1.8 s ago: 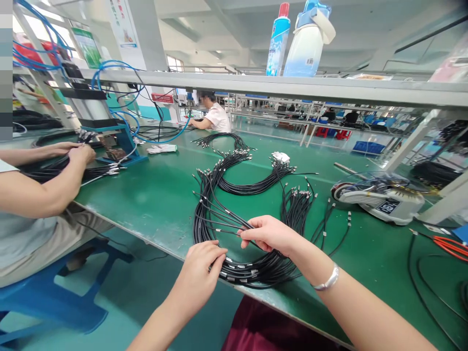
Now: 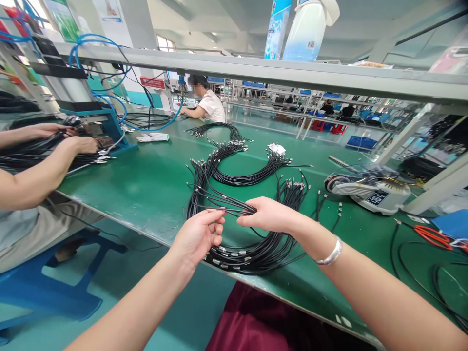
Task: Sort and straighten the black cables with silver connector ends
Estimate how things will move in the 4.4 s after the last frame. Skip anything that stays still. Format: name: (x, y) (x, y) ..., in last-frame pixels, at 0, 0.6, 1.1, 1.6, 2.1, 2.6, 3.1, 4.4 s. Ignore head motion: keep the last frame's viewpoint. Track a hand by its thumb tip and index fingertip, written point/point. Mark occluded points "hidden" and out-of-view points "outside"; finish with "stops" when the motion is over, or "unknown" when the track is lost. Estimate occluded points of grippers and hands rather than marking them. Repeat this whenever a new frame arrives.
bunch of black cables with silver connector ends: (241, 208) (243, 206) (241, 198) (231, 216) (229, 220) (232, 211) (230, 208) (233, 218)
left hand: (224, 213)/(222, 214) (218, 209)/(219, 206) (224, 214)/(224, 213) (211, 242)/(217, 241) (213, 228)/(221, 226) (220, 224)/(223, 220) (216, 219)/(218, 219) (197, 250)/(208, 250)
right hand: (241, 224)/(247, 222) (242, 222)/(247, 220) (235, 208)/(236, 213) (227, 228)/(226, 232) (224, 240)/(226, 236) (219, 227)/(225, 227) (224, 223)/(230, 226) (230, 234)/(229, 238)

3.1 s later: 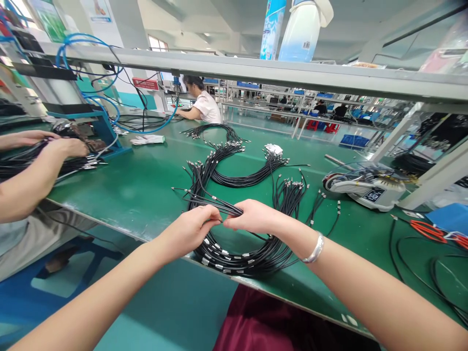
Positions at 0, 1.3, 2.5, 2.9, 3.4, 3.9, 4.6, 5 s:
bunch of black cables with silver connector ends: (231, 210) (235, 219) (242, 215) (240, 222) (226, 223) (224, 226) (239, 213) (241, 214)
left hand: (218, 222)/(219, 222) (199, 254)/(210, 254) (261, 246)/(257, 247) (223, 231)/(222, 232) (207, 234)/(208, 227) (190, 203)/(190, 198) (213, 230)/(206, 233) (200, 218)/(202, 215)
right hand: (227, 225)/(233, 228) (233, 236)/(232, 240) (244, 238)/(241, 233) (240, 231)/(249, 240) (222, 233)/(227, 244) (229, 236)/(232, 244) (235, 222)/(232, 229) (237, 224)/(233, 230)

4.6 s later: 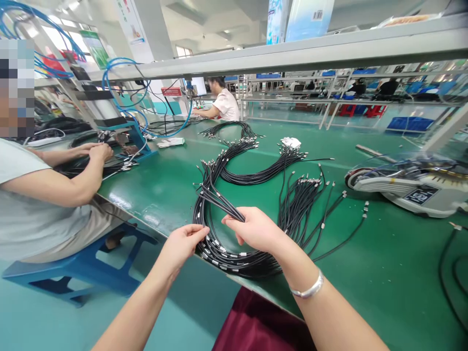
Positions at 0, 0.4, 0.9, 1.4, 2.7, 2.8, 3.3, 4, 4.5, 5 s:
bunch of black cables with silver connector ends: (233, 213) (235, 214) (236, 217) (232, 218) (228, 220) (226, 219) (227, 219) (221, 234) (218, 237) (221, 233)
left hand: (210, 228)/(207, 229) (195, 216)/(196, 213) (239, 257)/(229, 233) (216, 233)/(206, 217) (196, 205)/(198, 203) (201, 210)/(202, 207) (197, 197)/(198, 195) (199, 255)/(211, 248) (198, 246)/(208, 242) (199, 247)/(209, 241)
right hand: (228, 221)/(226, 228) (230, 224)/(227, 229) (230, 235)/(226, 236) (232, 232)/(225, 234) (220, 231)/(222, 240) (216, 228)/(217, 237) (213, 226)/(214, 239) (225, 248)/(226, 250) (216, 255)/(224, 256) (220, 251)/(224, 249)

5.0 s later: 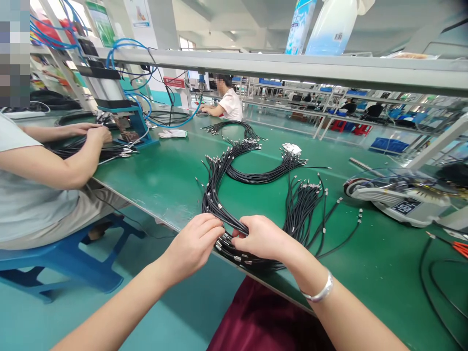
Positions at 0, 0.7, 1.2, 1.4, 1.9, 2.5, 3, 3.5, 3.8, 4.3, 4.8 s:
bunch of black cables with silver connector ends: (236, 225) (242, 220) (246, 216) (253, 214) (246, 212) (237, 228) (239, 225) (243, 226) (240, 230) (244, 221) (245, 221)
left hand: (215, 237)/(226, 232) (206, 217)/(211, 214) (239, 220)/(239, 224) (229, 207)/(230, 210) (216, 229)/(211, 233) (224, 245)/(220, 252) (226, 242)/(219, 234) (200, 203)/(200, 198) (224, 229)/(225, 228) (237, 225)/(240, 229) (276, 259)/(277, 270)
right hand: (237, 242)/(239, 241) (246, 243)/(246, 244) (249, 237)/(251, 238) (267, 239)/(264, 241) (244, 222)/(242, 228) (236, 238)/(239, 244) (232, 246)/(236, 240) (244, 254)/(239, 239) (245, 263)/(241, 246) (237, 236)/(241, 233) (242, 234)/(243, 239)

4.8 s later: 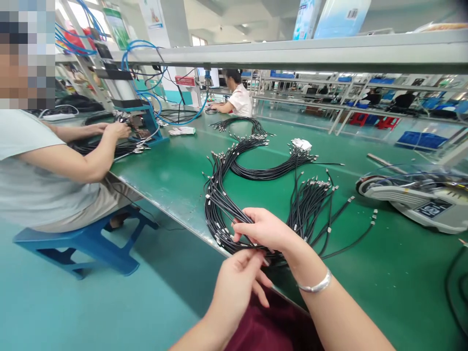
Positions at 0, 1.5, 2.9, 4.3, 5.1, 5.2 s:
bunch of black cables with silver connector ends: (241, 216) (252, 199) (244, 210) (241, 215) (244, 209) (247, 205)
left hand: (270, 256)/(272, 268) (230, 260)/(245, 245) (231, 219)/(236, 215) (219, 224)/(228, 223) (210, 207)/(216, 202) (202, 213)/(208, 207)
right hand: (237, 230)/(238, 234) (246, 211)/(246, 215) (237, 228)/(245, 227) (242, 241)/(239, 227) (241, 221)/(242, 229) (244, 218)/(243, 223)

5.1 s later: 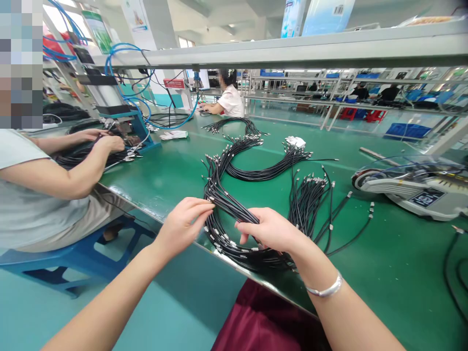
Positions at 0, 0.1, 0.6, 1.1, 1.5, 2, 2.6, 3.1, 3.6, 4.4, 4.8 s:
bunch of black cables with silver connector ends: (243, 214) (245, 209) (250, 206) (245, 213) (240, 220) (247, 209) (271, 171) (283, 125) (281, 129) (298, 119) (301, 116)
left hand: (208, 214)/(213, 208) (199, 221)/(205, 214) (223, 249)/(234, 246) (219, 241)/(236, 239) (224, 238)/(229, 240) (201, 225)/(204, 220) (227, 224)/(227, 225) (232, 224)/(231, 215) (235, 226)/(236, 218) (213, 205)/(213, 202) (205, 215)/(204, 208)
right hand: (240, 227)/(242, 235) (244, 224)/(242, 229) (245, 221)/(247, 226) (247, 230)/(243, 231) (244, 242)/(243, 234) (248, 231)/(246, 225) (274, 188)/(276, 191) (290, 137)/(292, 138) (288, 141)/(292, 141) (296, 131)/(294, 136) (300, 129)/(298, 132)

